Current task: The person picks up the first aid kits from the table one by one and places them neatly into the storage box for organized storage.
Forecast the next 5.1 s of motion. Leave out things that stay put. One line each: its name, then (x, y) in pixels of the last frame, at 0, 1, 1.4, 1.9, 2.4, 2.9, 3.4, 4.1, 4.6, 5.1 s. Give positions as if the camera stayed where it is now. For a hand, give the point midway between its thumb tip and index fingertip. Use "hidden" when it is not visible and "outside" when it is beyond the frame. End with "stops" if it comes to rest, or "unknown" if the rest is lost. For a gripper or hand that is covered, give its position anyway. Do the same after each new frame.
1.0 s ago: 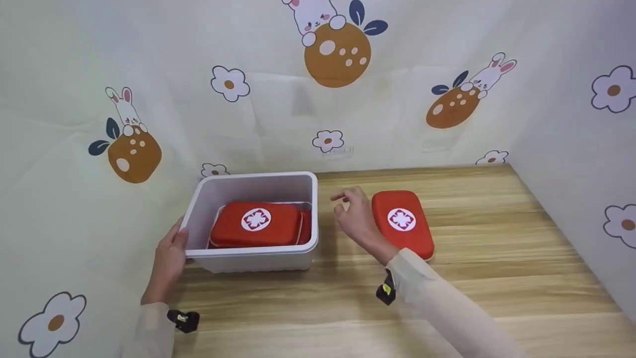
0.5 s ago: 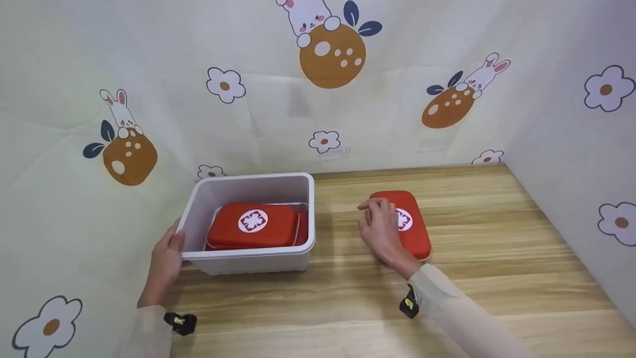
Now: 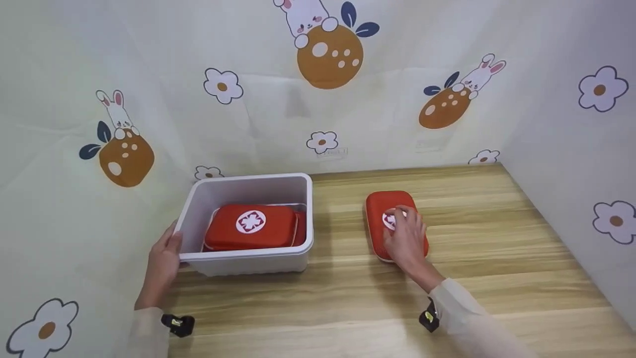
red first aid kit: (395, 225) (394, 225) (395, 225) (395, 223) (395, 218) (393, 214) (383, 207) (361, 195) (333, 193) (301, 198)
right hand: (382, 225) (413, 239) (409, 250) (408, 242) (417, 225) (416, 220) (410, 212) (394, 199) (368, 194) (339, 194)

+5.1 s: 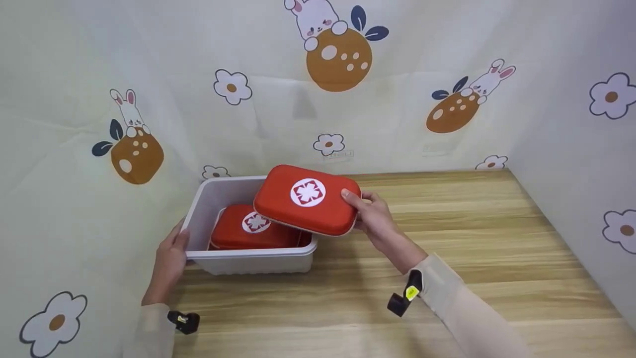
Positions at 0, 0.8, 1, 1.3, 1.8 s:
red first aid kit: (307, 199) (268, 211) (263, 214) (256, 217) (255, 213)
right hand: (345, 196) (304, 202) (299, 203) (291, 204) (279, 208)

